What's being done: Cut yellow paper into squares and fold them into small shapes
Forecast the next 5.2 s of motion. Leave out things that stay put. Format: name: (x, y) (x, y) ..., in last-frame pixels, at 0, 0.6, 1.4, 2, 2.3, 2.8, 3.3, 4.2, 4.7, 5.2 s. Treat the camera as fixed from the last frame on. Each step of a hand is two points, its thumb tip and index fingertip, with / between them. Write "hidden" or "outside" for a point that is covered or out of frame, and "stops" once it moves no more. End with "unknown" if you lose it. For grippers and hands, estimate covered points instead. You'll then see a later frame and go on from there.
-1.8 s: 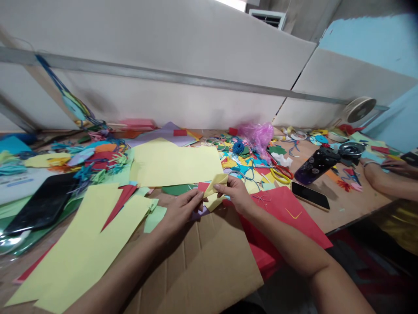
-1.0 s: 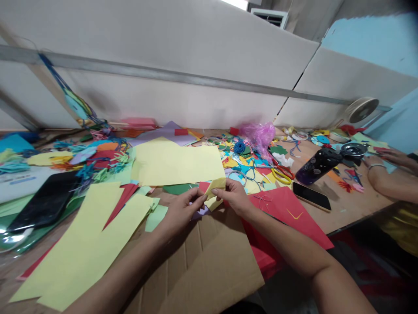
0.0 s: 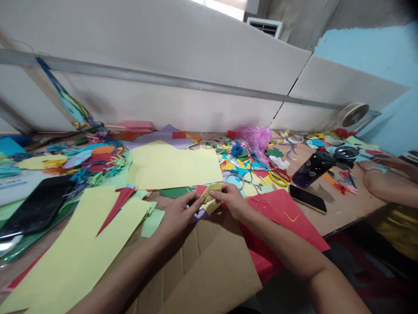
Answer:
small folded yellow paper: (212, 197) (214, 194) (207, 201) (203, 199) (203, 202) (205, 210) (209, 209) (203, 198) stops
left hand: (206, 197)/(202, 207) (204, 195)/(203, 202) (205, 192)/(209, 196) (203, 194)/(206, 195) (204, 194)/(202, 200) (207, 199)/(207, 204) (209, 205)/(212, 211) (205, 197)/(204, 199) (205, 196)/(203, 198) (208, 196)/(209, 196)
right hand: (209, 191)/(210, 190) (215, 185)/(216, 187) (212, 200)/(200, 200) (207, 196)/(210, 202) (207, 198)/(210, 203) (206, 198)/(208, 198) (208, 196)/(211, 197) (209, 196)/(205, 190) (207, 199)/(208, 201) (210, 198)/(212, 198)

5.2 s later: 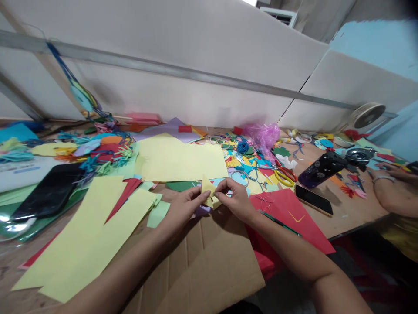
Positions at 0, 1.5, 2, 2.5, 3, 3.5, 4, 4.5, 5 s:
small folded yellow paper: (209, 193) (207, 193) (209, 192) (209, 192) (210, 191) (212, 191) (217, 193) stops
left hand: (214, 192)/(214, 191) (213, 192)/(208, 193) (212, 197)/(209, 187) (212, 196)/(208, 189) (213, 197)/(210, 190) (216, 199)/(214, 190) (215, 197)/(212, 196) (213, 191)/(208, 196) (210, 187)/(206, 195)
right hand: (215, 193)/(217, 194) (212, 196)/(211, 186) (214, 195)/(211, 193) (213, 197)/(209, 196) (212, 195)/(215, 198) (213, 195)/(214, 187) (212, 194)/(216, 192) stops

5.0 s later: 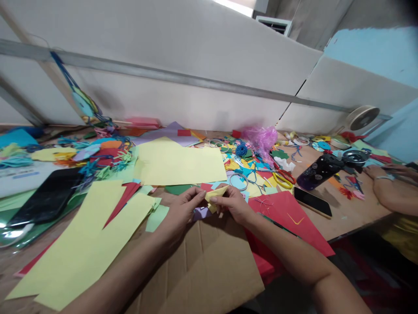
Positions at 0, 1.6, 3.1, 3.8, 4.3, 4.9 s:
small folded yellow paper: (215, 197) (208, 199) (205, 204) (206, 200) stops
right hand: (209, 198)/(215, 197) (207, 199)/(212, 203) (212, 207)/(206, 208) (208, 208)/(204, 211) (206, 205)/(207, 205) (206, 204)/(211, 205)

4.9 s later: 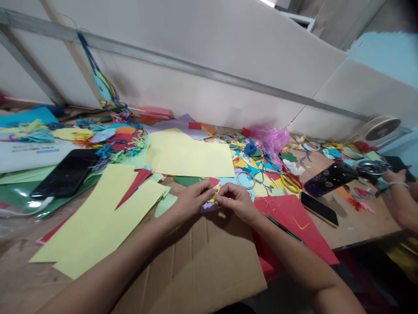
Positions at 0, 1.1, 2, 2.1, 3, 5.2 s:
right hand: (215, 198)/(219, 200) (216, 197)/(222, 201) (221, 189)/(224, 189) (221, 189)/(222, 191) (218, 193)/(220, 193) (224, 188)/(227, 192)

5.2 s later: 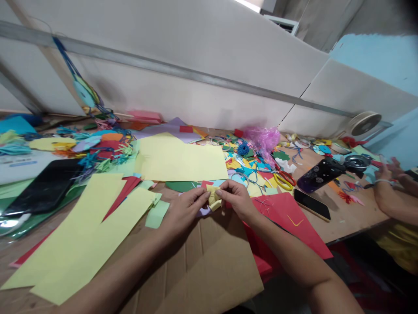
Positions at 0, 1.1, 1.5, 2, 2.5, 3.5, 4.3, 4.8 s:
left hand: (212, 194)/(210, 200) (211, 193)/(210, 199) (212, 193)/(209, 195) (209, 192)/(202, 192) (213, 194)/(211, 199) (214, 197)/(209, 204) (213, 194)/(208, 195) (214, 192)/(208, 196)

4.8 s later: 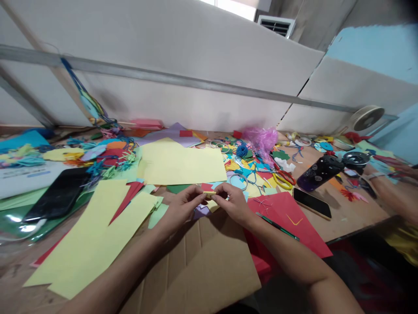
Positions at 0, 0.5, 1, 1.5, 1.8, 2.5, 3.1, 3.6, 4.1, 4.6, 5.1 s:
long yellow paper strip: (110, 241) (110, 241) (110, 241) (110, 241) (110, 241) (110, 241) (110, 241) (110, 241) (103, 245) (103, 255) (120, 196)
left hand: (210, 194)/(206, 198) (208, 192)/(205, 198) (206, 191)/(205, 199) (207, 193)/(205, 199) (207, 194)/(205, 201) (208, 195)/(204, 204) (206, 193)/(201, 204) (191, 183)/(185, 193) (140, 210)/(141, 191) (122, 217)/(118, 217) (120, 163)/(127, 160)
right hand: (212, 195)/(215, 198) (213, 194)/(215, 197) (211, 196)/(216, 201) (212, 195)/(216, 200) (212, 194)/(215, 200) (211, 197)/(214, 203) (211, 197)/(212, 202) (219, 186)/(218, 188) (212, 197)/(210, 197) (203, 227)/(195, 216) (206, 207)/(200, 202)

